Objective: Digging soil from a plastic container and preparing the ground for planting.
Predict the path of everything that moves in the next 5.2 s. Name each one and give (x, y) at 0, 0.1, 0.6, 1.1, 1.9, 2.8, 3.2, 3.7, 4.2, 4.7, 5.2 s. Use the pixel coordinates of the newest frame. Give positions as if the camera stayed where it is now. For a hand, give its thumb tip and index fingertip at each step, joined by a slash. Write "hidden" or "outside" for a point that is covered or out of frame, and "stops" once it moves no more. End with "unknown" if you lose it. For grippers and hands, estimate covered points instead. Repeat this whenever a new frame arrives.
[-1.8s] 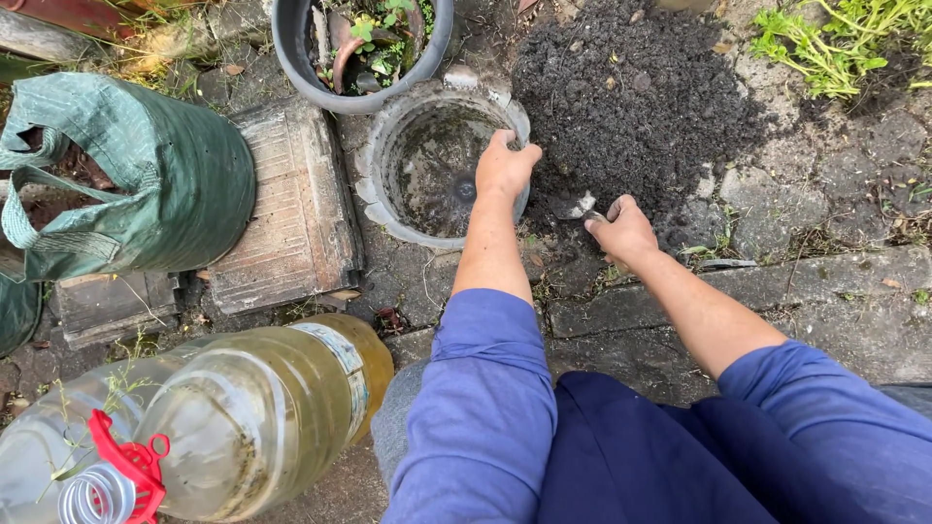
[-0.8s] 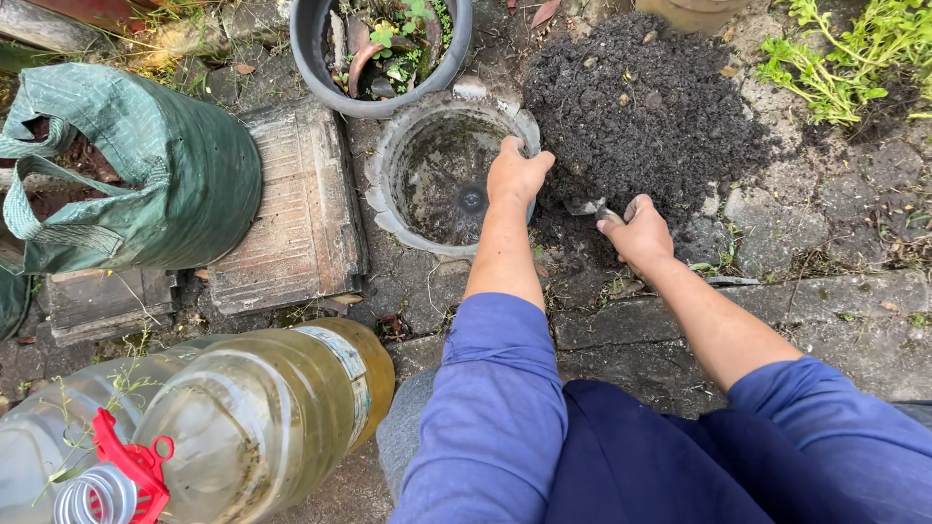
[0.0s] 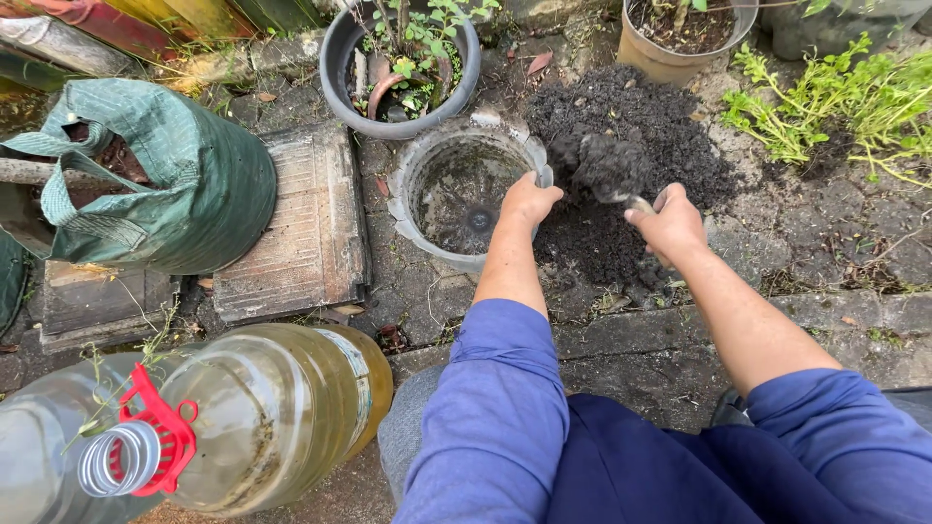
small trowel with wooden handle: (623, 195) (633, 182) (662, 127) (678, 105) (654, 82) (639, 148) (677, 134) (641, 175) (652, 166) (708, 193) (666, 186)
left hand: (559, 194)/(542, 179) (553, 197)/(528, 178) (515, 199)/(492, 178) (551, 161)/(533, 155) (540, 158)/(522, 155) (568, 188)/(543, 171) (572, 186)/(547, 172) (567, 191)/(543, 179) (565, 188)/(540, 178) (569, 186)/(546, 176) (572, 194)/(546, 179)
right hand: (629, 214)/(659, 211) (637, 203)/(666, 197) (655, 150)/(687, 137) (675, 144)/(707, 113) (649, 136)/(675, 116) (643, 190)/(658, 173) (686, 178)/(704, 154) (648, 209)/(650, 199) (651, 199)/(664, 196) (712, 204)/(723, 214) (659, 211)/(669, 204)

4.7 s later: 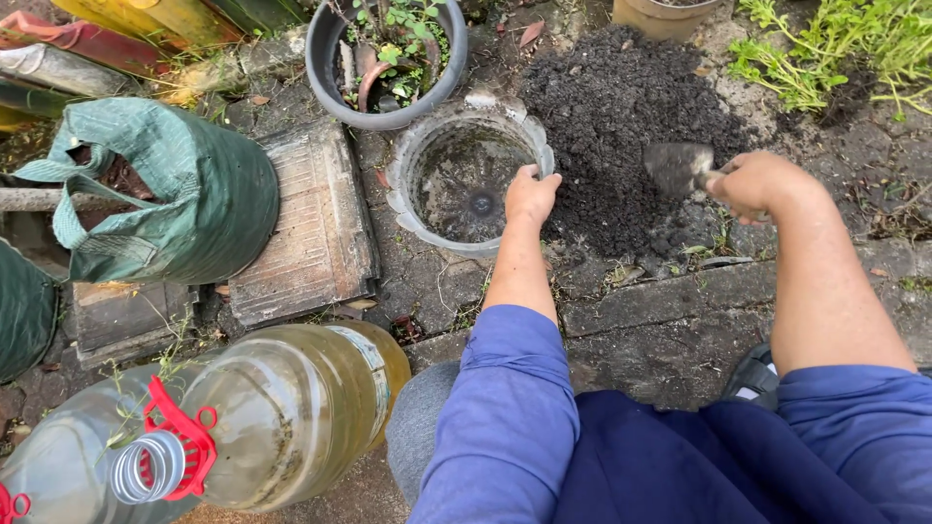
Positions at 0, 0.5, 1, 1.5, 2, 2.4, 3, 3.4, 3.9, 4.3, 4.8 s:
small trowel with wooden handle: (700, 172) (658, 167) (640, 156) (655, 158) (692, 106) (687, 92) (672, 158) (705, 194) (702, 231) (668, 213) (659, 209)
left hand: (557, 176)/(534, 166) (560, 184)/(534, 170) (559, 181)/(535, 168) (550, 133)/(531, 141) (549, 133)/(516, 148) (521, 162)/(491, 162) (546, 169)/(520, 166) (549, 167)/(521, 165) (555, 171)/(526, 165) (570, 198)/(537, 183) (553, 181)/(542, 175)
right hand: (705, 183)/(718, 192) (652, 194)/(663, 185) (624, 169)/(636, 169) (648, 175)/(656, 169) (677, 151)/(695, 130) (670, 152)/(699, 110) (668, 208)/(687, 175) (696, 231)/(719, 210) (691, 250)/(707, 246) (655, 229)/(668, 225) (649, 238)/(664, 224)

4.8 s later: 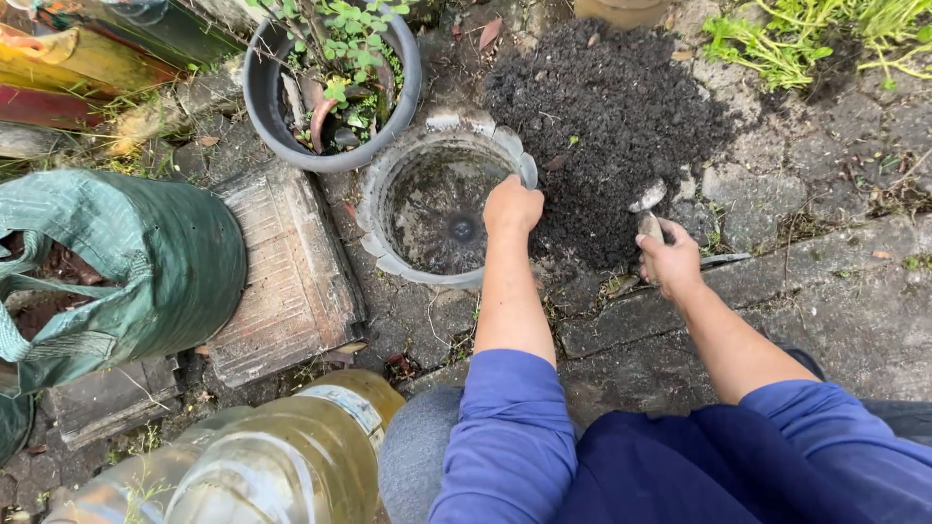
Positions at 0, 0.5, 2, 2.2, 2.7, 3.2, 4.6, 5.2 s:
small trowel with wooden handle: (647, 207) (639, 173) (613, 134) (628, 111) (604, 149) (623, 149) (596, 139) (632, 203)
right hand: (639, 239)/(653, 221) (633, 187)/(644, 175) (636, 176)/(634, 143) (647, 146)/(645, 105) (620, 176)/(618, 168) (631, 181)/(641, 151) (614, 162)/(637, 144) (635, 225)/(651, 235)

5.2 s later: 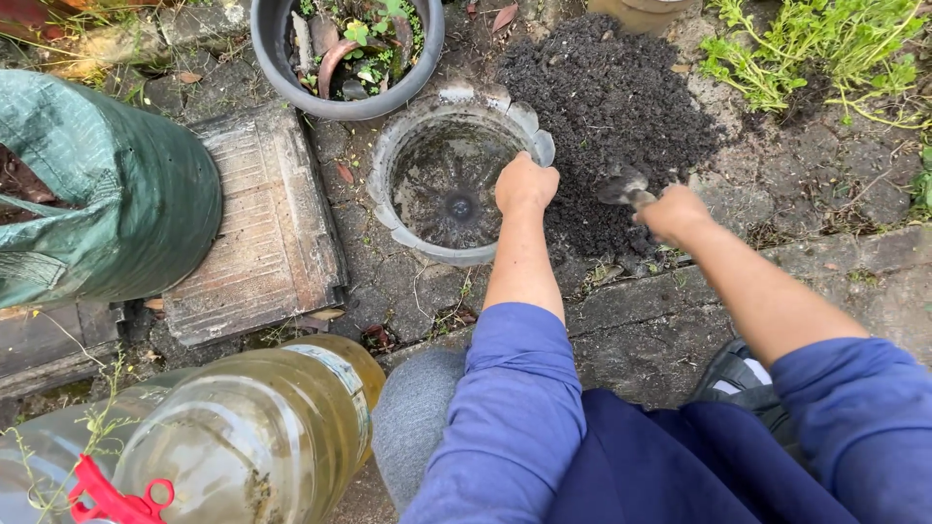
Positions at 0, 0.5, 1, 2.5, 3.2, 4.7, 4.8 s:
small trowel with wooden handle: (635, 195) (605, 173) (618, 174) (609, 177) (567, 154) (621, 225) (615, 229)
right hand: (636, 216)/(649, 227) (590, 184)/(606, 185) (603, 187)/(623, 184) (618, 182)/(637, 195) (567, 152)/(579, 159) (627, 230)/(648, 221) (617, 241)/(639, 229)

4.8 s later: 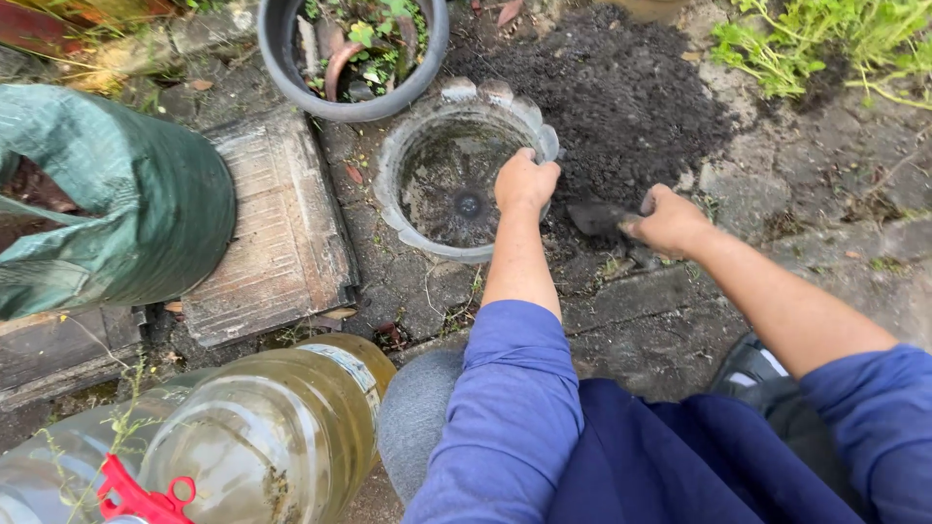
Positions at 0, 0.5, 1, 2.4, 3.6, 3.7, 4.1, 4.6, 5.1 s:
small trowel with wooden handle: (619, 221) (594, 229) (564, 195) (670, 94) (641, 136) (647, 133) (654, 171) (638, 118) (642, 116)
right hand: (621, 233)/(643, 220) (598, 253)/(620, 240) (552, 213)/(565, 223) (664, 144)/(693, 119) (636, 180)/(660, 162) (647, 181)/(668, 164) (631, 211)/(660, 196) (626, 168)/(655, 153) (640, 171)/(662, 152)

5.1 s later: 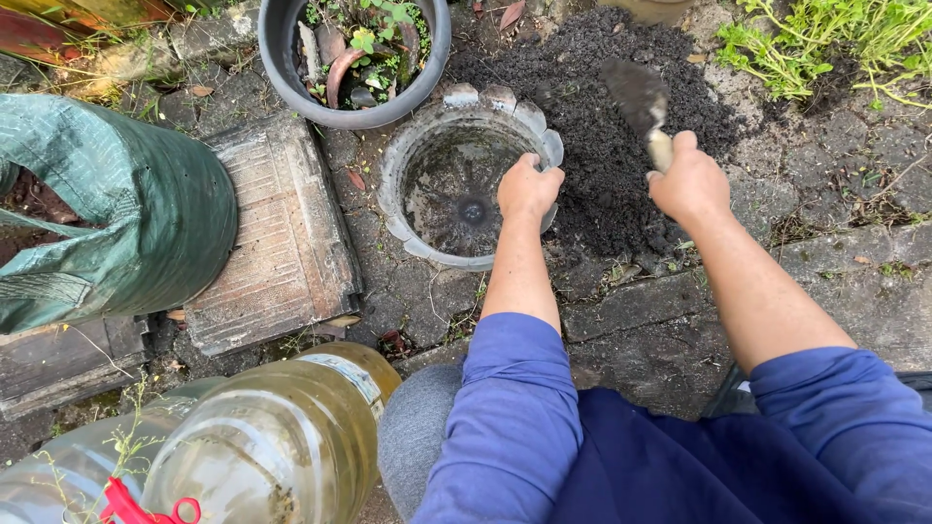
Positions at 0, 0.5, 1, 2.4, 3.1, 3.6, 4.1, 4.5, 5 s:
small trowel with wooden handle: (657, 125) (646, 162) stops
small clump of soil and roots: hidden hidden (586, 122) (667, 80) (704, 104) (687, 101) (679, 96) (693, 93) (693, 99)
left hand: (557, 177)/(535, 157) (557, 180)/(535, 159) (561, 181)/(539, 168) (559, 138)/(520, 154) (690, 108)/(685, 111) (686, 114)/(682, 88) (669, 101)/(656, 70) (669, 95)/(660, 66) (692, 128)/(684, 125)
right hand: (653, 180)/(676, 161) (626, 201)/(658, 183) (582, 128)/(585, 115) (670, 91)/(665, 84) (721, 119)/(709, 111) (713, 109)/(706, 95) (691, 117)/(690, 93) (721, 87)/(713, 84) (718, 89)/(709, 85)

